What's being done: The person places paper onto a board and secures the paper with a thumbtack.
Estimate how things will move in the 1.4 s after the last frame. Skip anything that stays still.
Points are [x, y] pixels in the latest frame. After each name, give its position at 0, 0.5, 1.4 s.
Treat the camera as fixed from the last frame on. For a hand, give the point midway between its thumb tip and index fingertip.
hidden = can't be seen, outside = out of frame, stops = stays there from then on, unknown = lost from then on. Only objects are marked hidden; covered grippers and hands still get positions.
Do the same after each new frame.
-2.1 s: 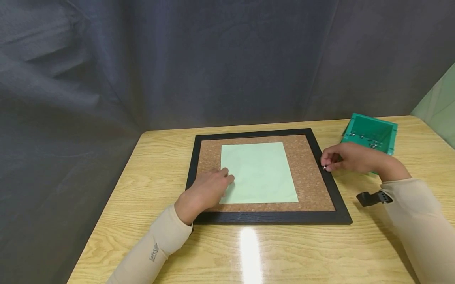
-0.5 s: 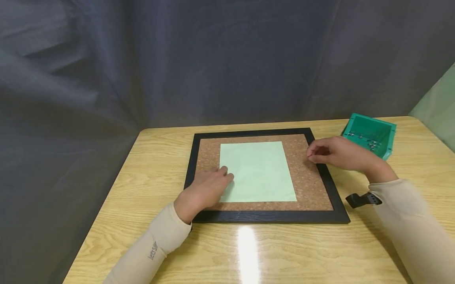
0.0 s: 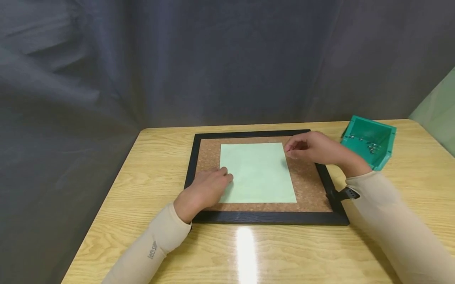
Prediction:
metal thumbtack: [287, 153] [260, 145] [230, 145]
right hand: [292, 154] [265, 145] [234, 145]

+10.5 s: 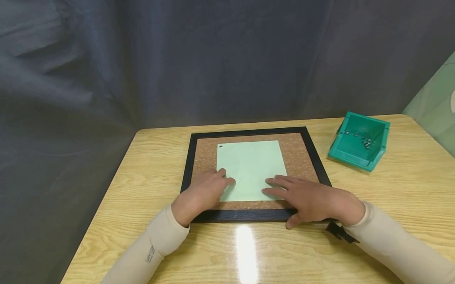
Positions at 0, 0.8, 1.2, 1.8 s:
left hand: [232, 192] [242, 217] [242, 213] [242, 205]
right hand: [278, 208] [286, 214] [285, 212] [284, 201]

